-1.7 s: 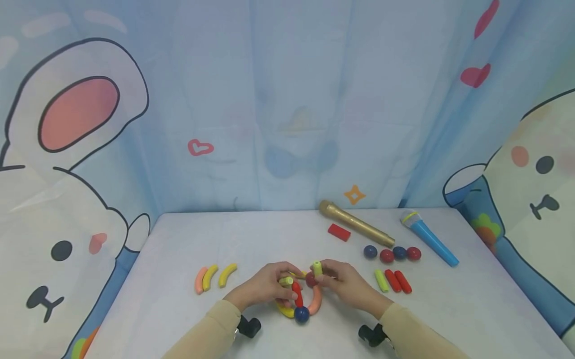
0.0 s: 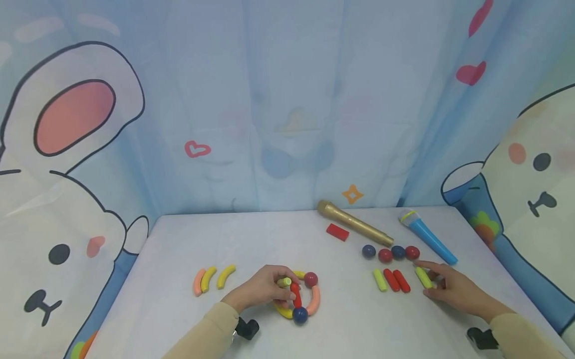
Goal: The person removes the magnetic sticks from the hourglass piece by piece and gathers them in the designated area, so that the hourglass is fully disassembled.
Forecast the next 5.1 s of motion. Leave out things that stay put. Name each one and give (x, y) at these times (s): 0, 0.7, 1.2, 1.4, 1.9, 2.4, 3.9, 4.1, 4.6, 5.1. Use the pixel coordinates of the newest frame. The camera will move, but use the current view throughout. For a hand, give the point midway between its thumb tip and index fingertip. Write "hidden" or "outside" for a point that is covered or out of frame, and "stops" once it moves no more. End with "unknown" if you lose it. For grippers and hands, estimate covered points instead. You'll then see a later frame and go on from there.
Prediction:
red straight magnetic stick: (296, 295) (296, 295) (296, 295) (296, 295) (297, 293) (314, 291) (393, 273) (433, 272) (441, 276) (437, 278)
red magnetic ball: hidden hidden hidden hidden hidden (275, 303) (276, 291) (276, 290) (277, 291) hidden
blue magnetic ball: (300, 315) (300, 315) (300, 315) (300, 315) (300, 315) (311, 307) stops
yellow curved magnetic stick: (284, 312) (284, 312) (284, 312) (284, 312) (284, 312) (294, 310) stops
pink curved magnetic stick: (314, 301) (314, 301) (314, 301) (314, 301) (314, 288) (313, 277) (319, 286) stops

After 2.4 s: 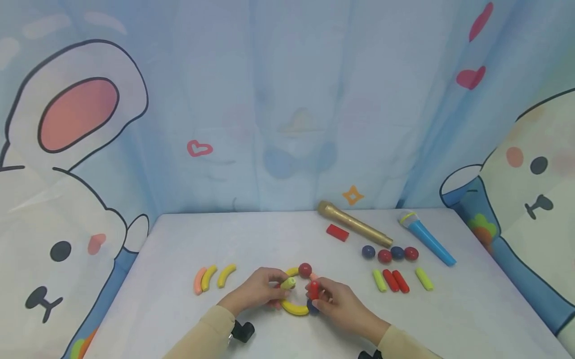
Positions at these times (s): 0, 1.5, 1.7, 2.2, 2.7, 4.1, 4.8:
red straight magnetic stick: (314, 290) (393, 272) (432, 273) (440, 276) stops
lime green straight magnetic stick: (288, 283) (289, 284) (288, 285) (289, 284) (290, 285) (307, 297) (309, 298)
red magnetic ball: (276, 302) (276, 290) (276, 290) (277, 290) hidden (301, 313) (302, 315)
red magnetic ball: (305, 270) (305, 270) (305, 270) (305, 270) (305, 270) (302, 274) (289, 278)
blue magnetic ball: (312, 306) (315, 306) (315, 306) (315, 306) (315, 306) hidden (324, 282)
yellow curved magnetic stick: (292, 271) (293, 272) (293, 272) (293, 272) (293, 272) (294, 286) (291, 305)
yellow curved magnetic stick: (295, 309) (296, 310) (296, 310) (296, 310) (296, 310) (314, 317) (318, 311)
left hand: (307, 287) (307, 288) (307, 289) (308, 288) (309, 289) (317, 302) (315, 306)
right hand: (324, 292) (398, 268) (434, 271) (444, 275) (448, 275) (323, 291) (322, 291)

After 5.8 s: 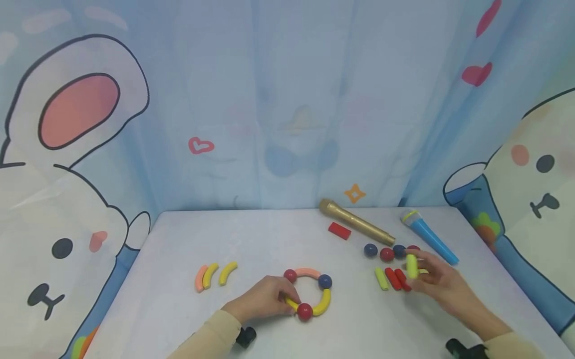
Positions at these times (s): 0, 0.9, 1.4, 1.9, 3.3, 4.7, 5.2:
lime green straight magnetic stick: (411, 266) (448, 278) stops
red magnetic ball: (305, 312) (305, 312) (305, 312) (305, 312) (307, 308) (322, 294) (319, 288)
blue magnetic ball: (324, 281) (324, 281) (324, 281) (321, 282) (315, 271) stops
yellow curved magnetic stick: (323, 304) (323, 304) (323, 304) (317, 304) (320, 282) hidden (318, 297)
right hand: (415, 264) (460, 275) (394, 272) (331, 282) (318, 306) (333, 286) (332, 279)

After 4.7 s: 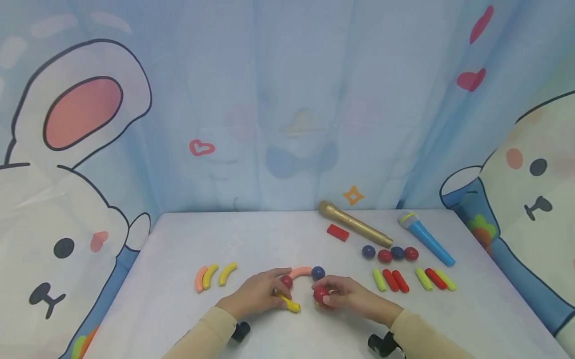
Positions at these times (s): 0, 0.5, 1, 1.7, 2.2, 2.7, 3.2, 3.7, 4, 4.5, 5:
red magnetic ball: (321, 294) (318, 289) (348, 255) stops
red magnetic ball: (286, 282) (286, 282) (286, 282) (286, 282) (286, 282) (286, 282) (286, 282) (286, 282) (286, 282) (286, 282) (299, 298)
blue magnetic ball: (318, 273) (318, 273) (318, 273) (318, 273) (318, 273) (318, 273) (318, 273) (318, 273) (318, 273) (318, 273) (306, 266)
yellow curved magnetic stick: (290, 304) (290, 305) (290, 306) (290, 306) (288, 306) (267, 299) (271, 295) (262, 291) (242, 283) (237, 276) (237, 276)
yellow curved magnetic stick: hidden (317, 297) (317, 297) (317, 297) (317, 298) (317, 297) (317, 297) (318, 297) (318, 296) (319, 295) (322, 281)
left hand: (305, 300) (304, 300) (304, 301) (305, 300) (303, 300) (283, 293) (286, 291) (286, 290) (267, 281) (296, 276) (311, 290)
right hand: (331, 286) (331, 279) (358, 253) (365, 250) (329, 284) (325, 291) (324, 291) (325, 291) (326, 291) (326, 294) (334, 288)

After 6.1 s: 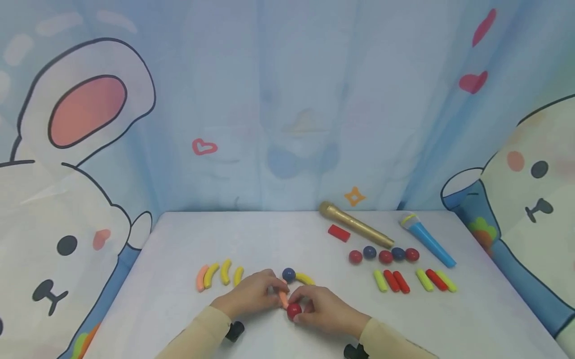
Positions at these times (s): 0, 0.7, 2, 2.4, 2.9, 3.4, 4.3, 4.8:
red magnetic ball: (294, 311) (298, 309) (344, 262) (349, 259) (363, 260) stops
pink curved magnetic stick: (284, 298) (283, 301) (283, 304) (282, 303) (281, 303) (278, 303) (270, 309) (245, 292)
left hand: (302, 292) (301, 295) (301, 298) (302, 298) (301, 297) (300, 295) (296, 291) (270, 271)
right hand: (307, 307) (307, 306) (357, 258) (363, 252) (331, 274) (318, 283) (309, 277) (311, 276)

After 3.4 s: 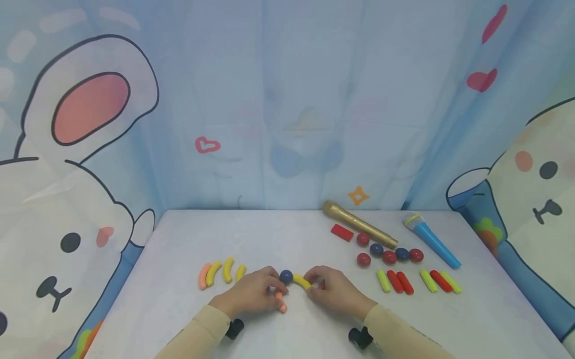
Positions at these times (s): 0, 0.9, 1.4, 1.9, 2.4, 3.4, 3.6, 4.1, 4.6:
blue magnetic ball: (286, 277) (287, 276) (288, 279) (294, 295) (303, 302) (301, 301) (302, 301) (315, 292) (319, 287)
yellow curved magnetic stick: (303, 282) (301, 283) (303, 283) (305, 280) (301, 282) (290, 287) (290, 288) (267, 278) (249, 278)
pink curved magnetic stick: (280, 302) (272, 308) (247, 290) (245, 282) (245, 282) (245, 282) (245, 282) hidden hidden
left hand: (302, 295) (299, 290) (272, 270) (307, 288) (315, 287) (311, 291) (310, 291) (287, 285) (270, 283)
right hand: (321, 283) (311, 277) (313, 275) (324, 269) (326, 288) (313, 298) (313, 298) (325, 289) (329, 284)

